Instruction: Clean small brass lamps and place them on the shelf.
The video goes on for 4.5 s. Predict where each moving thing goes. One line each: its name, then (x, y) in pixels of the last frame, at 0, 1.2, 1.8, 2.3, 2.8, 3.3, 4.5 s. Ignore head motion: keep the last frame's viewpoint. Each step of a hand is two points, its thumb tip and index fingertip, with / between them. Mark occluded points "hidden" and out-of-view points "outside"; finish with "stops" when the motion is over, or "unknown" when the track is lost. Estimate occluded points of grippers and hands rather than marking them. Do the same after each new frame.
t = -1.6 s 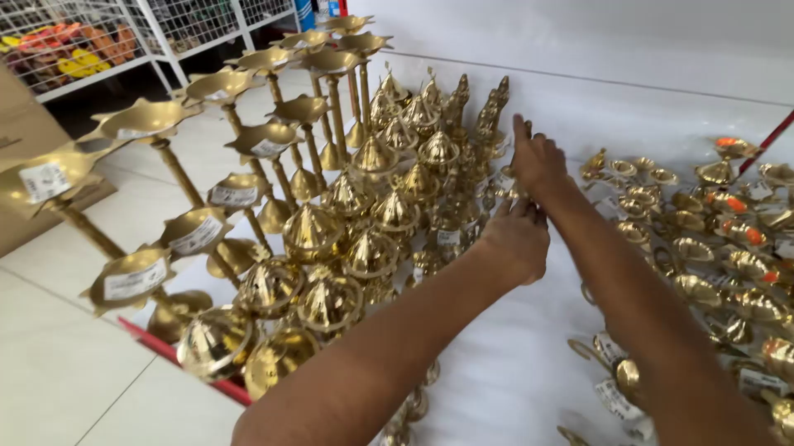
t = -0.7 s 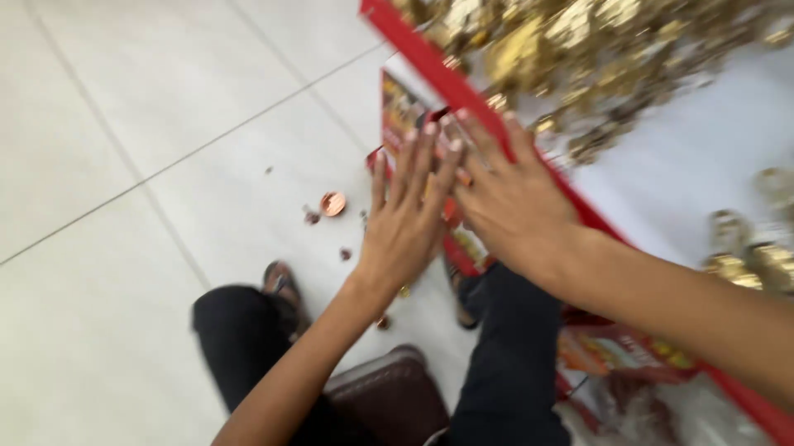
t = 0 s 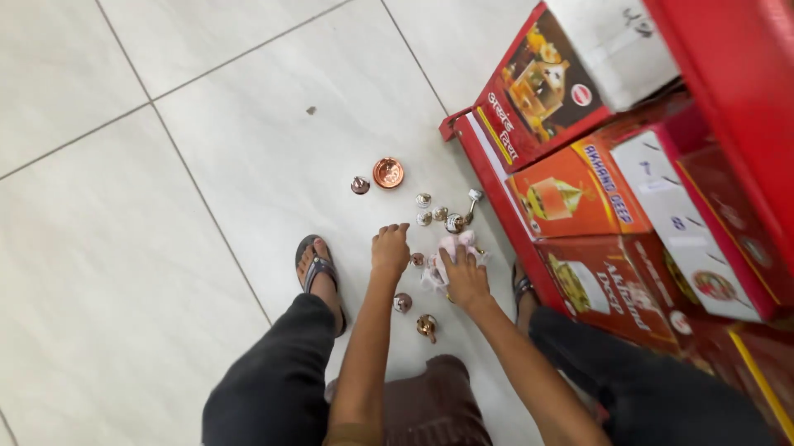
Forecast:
white-pink cleaning cloth: (452, 258) (480, 215) (479, 255) (486, 229) (515, 231) (457, 251) (496, 242)
small brass hand bell: hidden hidden hidden hidden (411, 200) (428, 204) (476, 199)
left hand: (401, 246)/(405, 227) (463, 209)/(476, 192) (470, 237)/(489, 233) (464, 208)/(481, 202) (384, 174)/(403, 172) (445, 203)/(465, 219) (476, 229)/(483, 256)
right hand: (452, 286)/(442, 250) (495, 246)/(527, 193) (491, 240)/(504, 222) (479, 268)/(498, 219) (547, 244)/(542, 216) (457, 306)/(464, 264) (545, 240)/(538, 211)

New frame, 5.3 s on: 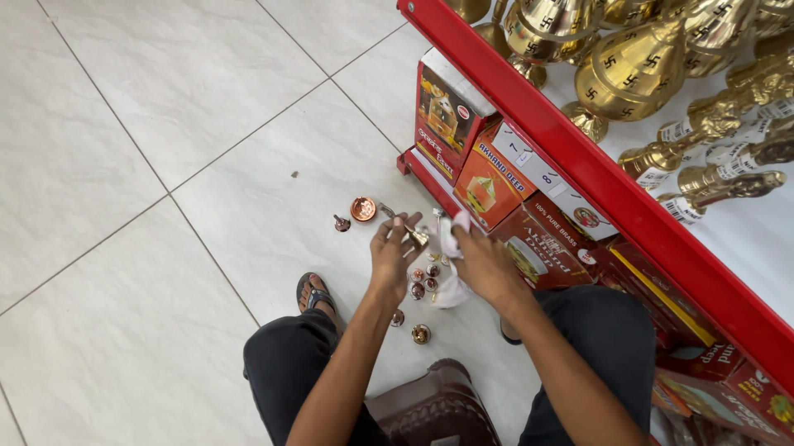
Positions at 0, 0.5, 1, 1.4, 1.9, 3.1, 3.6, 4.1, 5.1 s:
white-pink cleaning cloth: (452, 258) (453, 280) (453, 280) (453, 280) (453, 280) (453, 280) (453, 280) (453, 280) (465, 286)
small brass hand bell: (407, 229) (436, 230) (762, 287) outside outside hidden hidden hidden hidden
left hand: (399, 218)/(410, 217) (437, 223)/(438, 223) (781, 287)/(791, 246) outside outside outside outside (443, 269)/(458, 226) (425, 243)/(425, 241)
right hand: (455, 259)/(455, 234) (444, 258)/(439, 223) (755, 297)/outside outside outside outside outside (463, 272)/(468, 224) (481, 297)/(474, 283)

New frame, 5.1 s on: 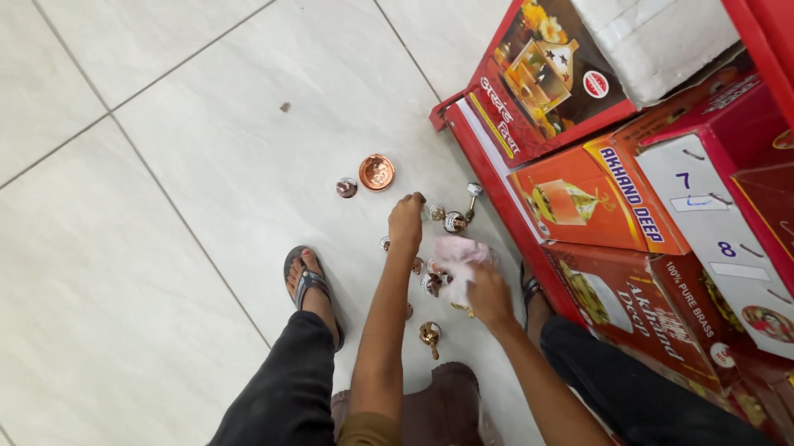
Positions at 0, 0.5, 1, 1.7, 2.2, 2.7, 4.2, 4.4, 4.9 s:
white-pink cleaning cloth: (457, 264) (494, 239) (415, 299) (482, 258) (454, 272) (451, 254) (429, 232) (442, 241) (462, 287)
small brass hand bell: (423, 208) (452, 241) (454, 260) (458, 291) (428, 260) (419, 241) hidden hidden (464, 255)
left hand: (419, 205)/(420, 202) (440, 216)/(441, 211) (421, 283)/(442, 288) (456, 259)/(468, 263) (417, 240)/(431, 242) (424, 234)/(438, 239) (430, 251)/(453, 244) (451, 268)/(462, 279) (465, 265)/(475, 255)
right hand: (473, 282)/(469, 265) (550, 235)/(539, 225) (448, 320)/(441, 280) (507, 242)/(493, 239) (451, 284)/(463, 265) (449, 293)/(467, 242) (437, 301)/(428, 260) (467, 269)/(464, 236) (477, 265)/(475, 240)

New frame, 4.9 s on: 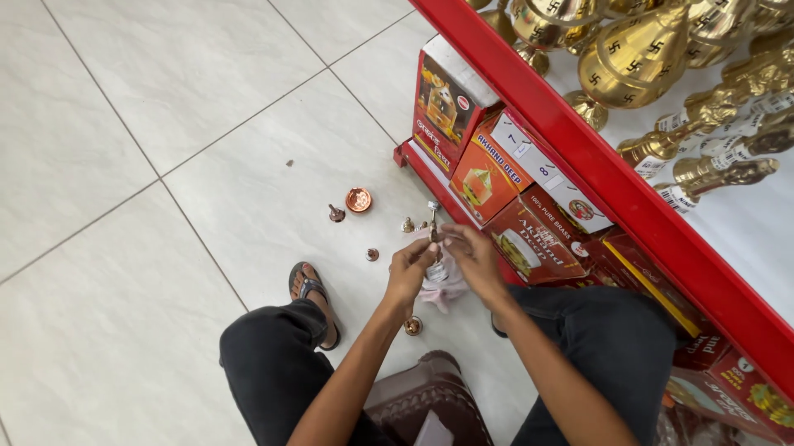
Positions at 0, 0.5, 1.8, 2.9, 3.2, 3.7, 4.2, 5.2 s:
small brass hand bell: (434, 240) (530, 284) outside outside outside outside hidden hidden
left hand: (435, 246)/(443, 240) (537, 278)/(533, 259) outside outside outside outside outside outside
right hand: (446, 246)/(442, 229) (536, 292)/(539, 242) outside outside outside outside outside outside

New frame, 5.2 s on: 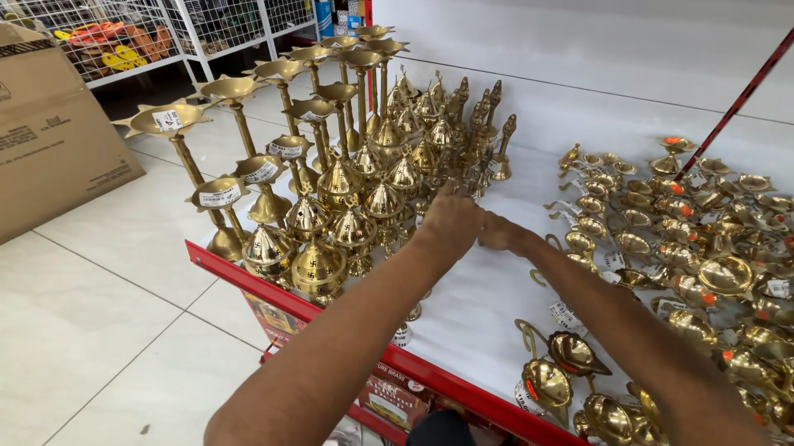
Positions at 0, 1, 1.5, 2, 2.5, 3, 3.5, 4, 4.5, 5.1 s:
white-pink cleaning cloth: outside outside outside outside (256, 429) outside (267, 441) outside (257, 443) outside
small brass hand bell with slim handle: hidden hidden hidden (298, 440) outside outside outside outside outside outside
left hand: (464, 229)/(464, 221) (269, 445)/(269, 404) outside/(292, 438) (290, 443)/(292, 436) (243, 443)/(239, 412) outside/(235, 443) outside/(257, 432) outside/(226, 442) (230, 441)/(255, 420) outside/(229, 418)
right hand: (474, 235)/(465, 227) outside/(280, 406) outside outside (272, 445)/(277, 420) (269, 423)/(274, 408) outside/(267, 440) outside outside outside

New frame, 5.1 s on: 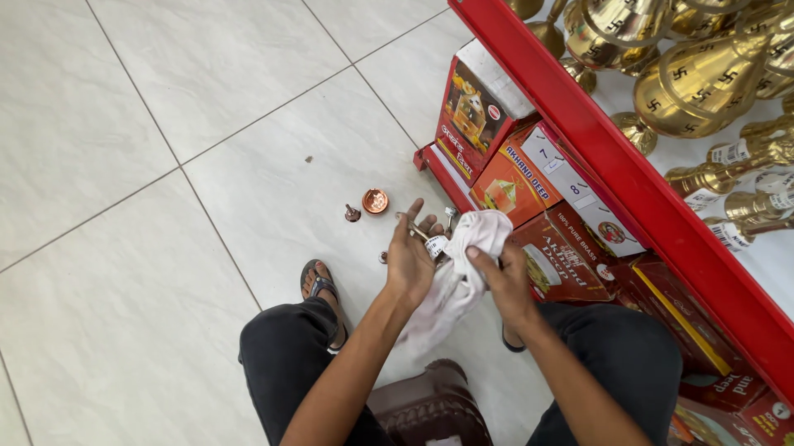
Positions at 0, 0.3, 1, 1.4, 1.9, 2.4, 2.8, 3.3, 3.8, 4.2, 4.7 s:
white-pink cleaning cloth: (464, 266) (483, 248) (464, 253) (458, 288) (446, 267) (467, 275) (457, 301) (457, 301) hidden hidden hidden
small brass hand bell with slim handle: (426, 237) (426, 241) (425, 240) (383, 220) (401, 235) (421, 251) (448, 263) outside outside outside outside
left hand: (402, 215)/(424, 199) (402, 214)/(426, 199) (410, 218)/(427, 217) (353, 198)/(368, 200) (418, 229)/(448, 213) (399, 223)/(424, 210) (439, 234)/(474, 227) outside outside outside outside
right hand: (471, 256)/(461, 252) (509, 235)/(488, 223) (447, 266)/(457, 240) (470, 264)/(466, 251) (441, 266)/(439, 252) (478, 228)/(479, 221) (452, 268)/(445, 262) outside outside outside outside

